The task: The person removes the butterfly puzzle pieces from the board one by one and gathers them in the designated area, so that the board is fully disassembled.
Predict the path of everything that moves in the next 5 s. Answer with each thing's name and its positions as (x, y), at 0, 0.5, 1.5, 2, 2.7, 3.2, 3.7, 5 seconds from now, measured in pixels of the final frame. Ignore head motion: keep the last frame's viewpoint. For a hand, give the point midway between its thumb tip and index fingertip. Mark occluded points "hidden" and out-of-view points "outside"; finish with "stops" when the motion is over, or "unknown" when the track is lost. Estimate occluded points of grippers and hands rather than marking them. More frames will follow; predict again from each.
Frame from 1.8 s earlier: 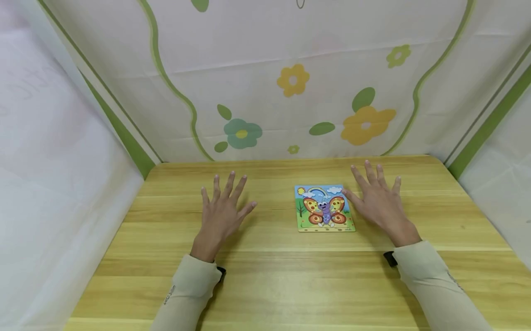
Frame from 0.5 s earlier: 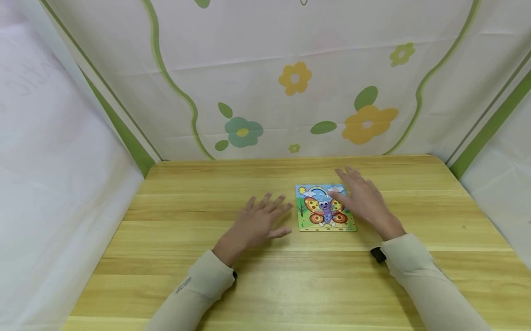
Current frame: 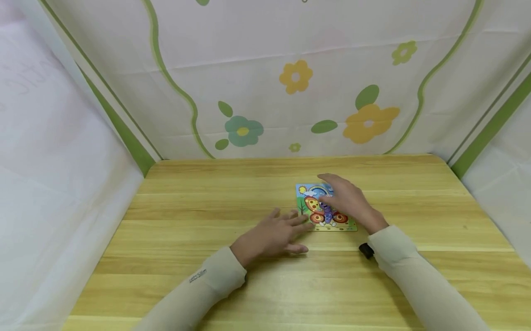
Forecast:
right hand: (320, 188) (308, 191) stops

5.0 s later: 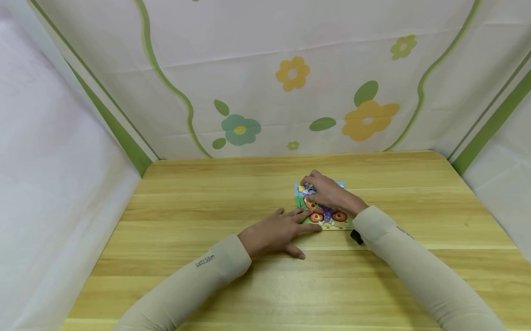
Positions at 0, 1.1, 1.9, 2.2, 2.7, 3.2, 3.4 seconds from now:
puzzle piece with yellow sun: (307, 191) (307, 191) (314, 187) (325, 184) (349, 178) (356, 177) (357, 177)
right hand: (303, 192) (305, 192) (315, 186) (326, 183) (351, 177) (360, 177) (361, 176)

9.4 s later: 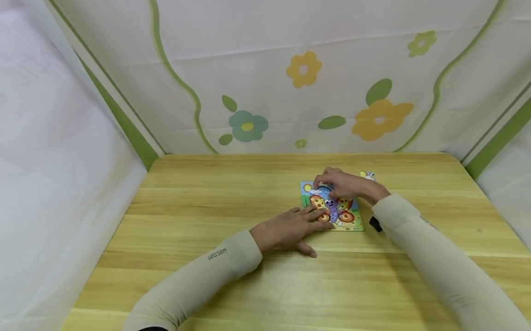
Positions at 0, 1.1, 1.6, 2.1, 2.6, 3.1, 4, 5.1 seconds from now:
puzzle piece with rainbow: (324, 190) (326, 191) (326, 191) (327, 191) (328, 190) (338, 187) (371, 177) (390, 177)
right hand: (323, 195) (324, 194) (325, 194) (326, 193) (327, 192) (337, 189) (370, 179) (393, 178)

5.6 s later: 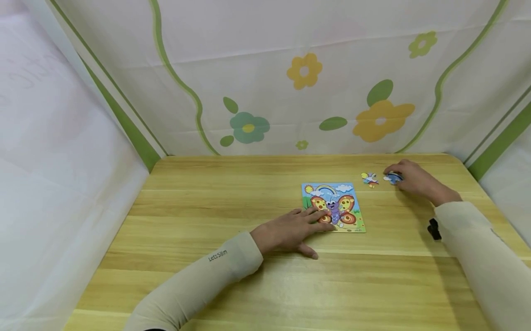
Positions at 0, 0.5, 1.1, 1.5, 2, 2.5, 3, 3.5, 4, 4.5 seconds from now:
right hand: (395, 178) (397, 178) (398, 178) (397, 177) (374, 178) (353, 188) (343, 195) (344, 198) stops

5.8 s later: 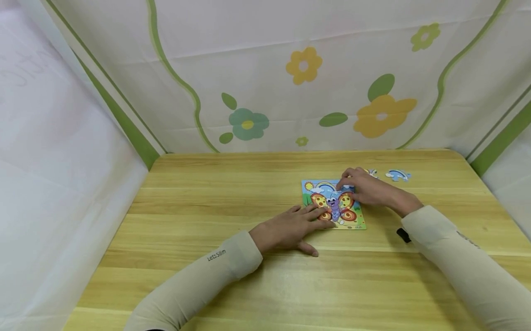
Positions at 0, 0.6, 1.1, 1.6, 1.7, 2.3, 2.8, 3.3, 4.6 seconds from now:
puzzle piece with cloud and wing tip: (347, 188) (345, 189) (346, 189) (346, 188) (348, 186) (369, 180) (397, 173) (420, 174) (427, 176)
right hand: (344, 194) (343, 195) (344, 195) (344, 193) (345, 191) (366, 184) (395, 177) (420, 176) (431, 176)

